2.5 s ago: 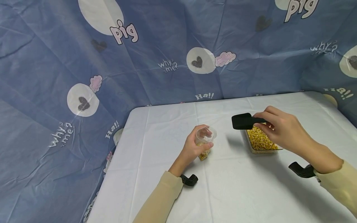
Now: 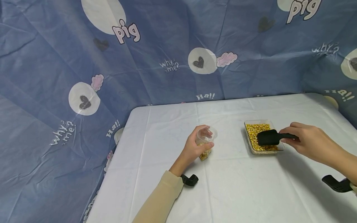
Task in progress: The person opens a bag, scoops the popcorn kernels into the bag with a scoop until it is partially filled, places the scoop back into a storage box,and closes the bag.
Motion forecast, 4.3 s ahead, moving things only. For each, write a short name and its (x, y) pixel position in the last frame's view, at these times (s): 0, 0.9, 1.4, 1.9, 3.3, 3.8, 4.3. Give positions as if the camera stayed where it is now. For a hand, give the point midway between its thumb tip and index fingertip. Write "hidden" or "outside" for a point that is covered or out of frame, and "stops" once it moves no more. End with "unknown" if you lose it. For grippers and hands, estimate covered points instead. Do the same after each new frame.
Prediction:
black plastic scoop: (272, 137) (279, 138) (274, 139) (272, 141) (271, 142) (272, 140) (272, 138)

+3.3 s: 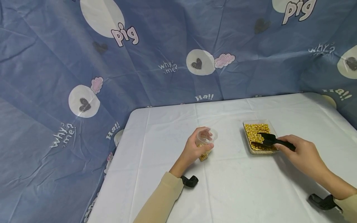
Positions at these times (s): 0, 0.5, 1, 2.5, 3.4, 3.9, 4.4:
black plastic scoop: (269, 141) (270, 140) (270, 138) (266, 136) (258, 133) (251, 132) (246, 131)
right hand: (272, 143) (274, 143) (274, 142) (271, 140) (262, 138) (255, 136) (249, 135)

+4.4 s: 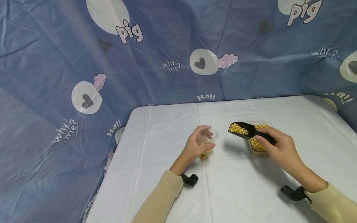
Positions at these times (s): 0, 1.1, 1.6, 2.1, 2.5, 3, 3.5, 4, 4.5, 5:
black plastic scoop: (248, 131) (236, 132) (230, 132) (226, 133) (222, 134) (219, 133) (217, 132) (215, 132) (213, 130) (216, 131)
right hand: (252, 135) (240, 135) (234, 134) (229, 134) (225, 136) (223, 135) (221, 134) (218, 132) (215, 131) (221, 131)

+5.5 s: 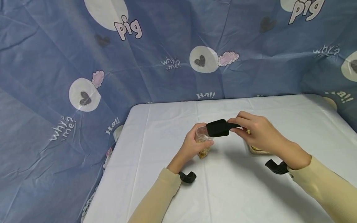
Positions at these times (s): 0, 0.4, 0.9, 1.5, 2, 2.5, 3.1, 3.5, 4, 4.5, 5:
black plastic scoop: (221, 128) (228, 127) (237, 127) (249, 130) (262, 130) (269, 130) (273, 128) (273, 126) (271, 128) (269, 130) (269, 132)
right hand: (227, 128) (235, 129) (243, 129) (254, 132) (268, 132) (275, 132) (277, 130) (276, 127) (275, 129) (272, 131) (270, 133)

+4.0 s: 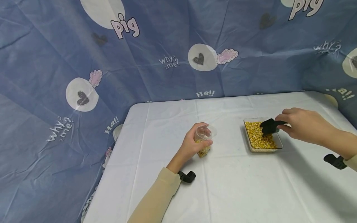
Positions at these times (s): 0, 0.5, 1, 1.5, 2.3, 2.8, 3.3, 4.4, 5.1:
black plastic scoop: (271, 126) (268, 129) (268, 131) (266, 131) (267, 132) (270, 131) (272, 129) (267, 123) (255, 120)
right hand: (274, 127) (271, 129) (270, 132) (266, 132) (271, 133) (275, 133) (277, 133) (271, 126) (259, 123)

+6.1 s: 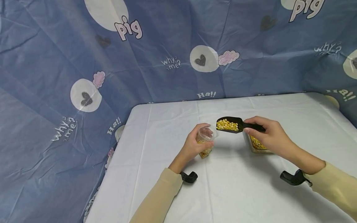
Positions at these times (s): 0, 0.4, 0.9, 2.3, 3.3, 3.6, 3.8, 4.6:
black plastic scoop: (235, 125) (228, 129) (225, 130) (221, 129) (218, 128) (217, 128) (218, 127) (237, 121)
right hand: (240, 127) (232, 130) (228, 132) (225, 129) (222, 126) (221, 127) (223, 127) (243, 121)

